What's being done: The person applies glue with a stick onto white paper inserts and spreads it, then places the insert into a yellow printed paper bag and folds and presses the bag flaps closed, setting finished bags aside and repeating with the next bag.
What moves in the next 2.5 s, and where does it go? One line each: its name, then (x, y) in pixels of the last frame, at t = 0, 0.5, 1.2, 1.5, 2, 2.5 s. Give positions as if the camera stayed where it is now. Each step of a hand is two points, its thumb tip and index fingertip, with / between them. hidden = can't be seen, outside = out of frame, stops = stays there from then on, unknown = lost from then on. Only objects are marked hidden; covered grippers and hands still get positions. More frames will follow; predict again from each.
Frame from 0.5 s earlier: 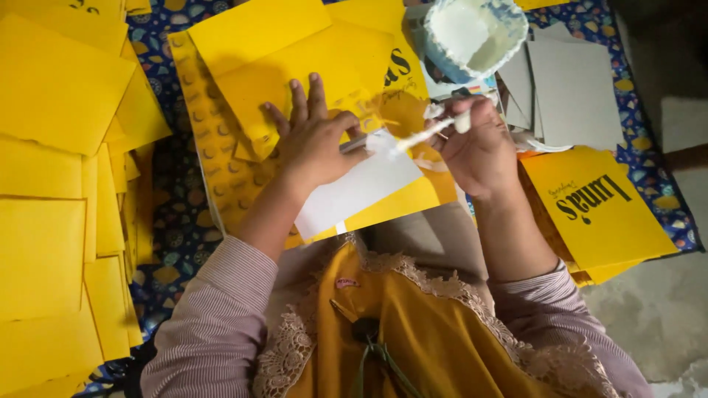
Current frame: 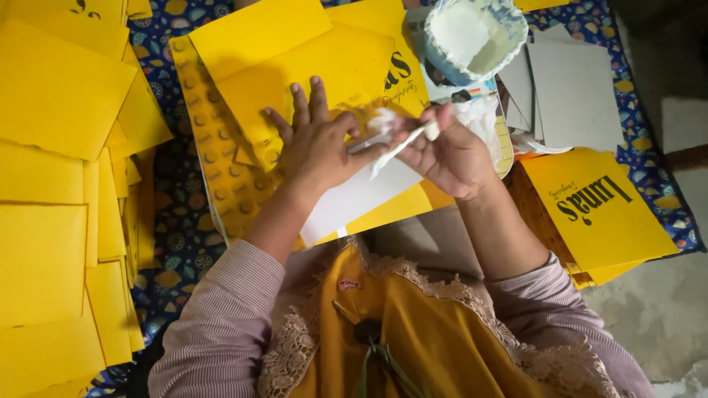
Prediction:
thin glue-coated stick: (403, 145) (429, 125) (418, 135) (428, 158) (429, 122) (366, 173)
left hand: (388, 145)/(355, 127) (367, 171)/(352, 121) (369, 171)/(352, 122) (369, 169)/(351, 125) (366, 159)/(345, 116) (320, 175)/(336, 111)
right hand: (453, 107)/(434, 120) (461, 120)/(453, 117) (425, 139)/(425, 135) (436, 153)/(436, 153) (458, 114)/(448, 115) (383, 171)/(382, 168)

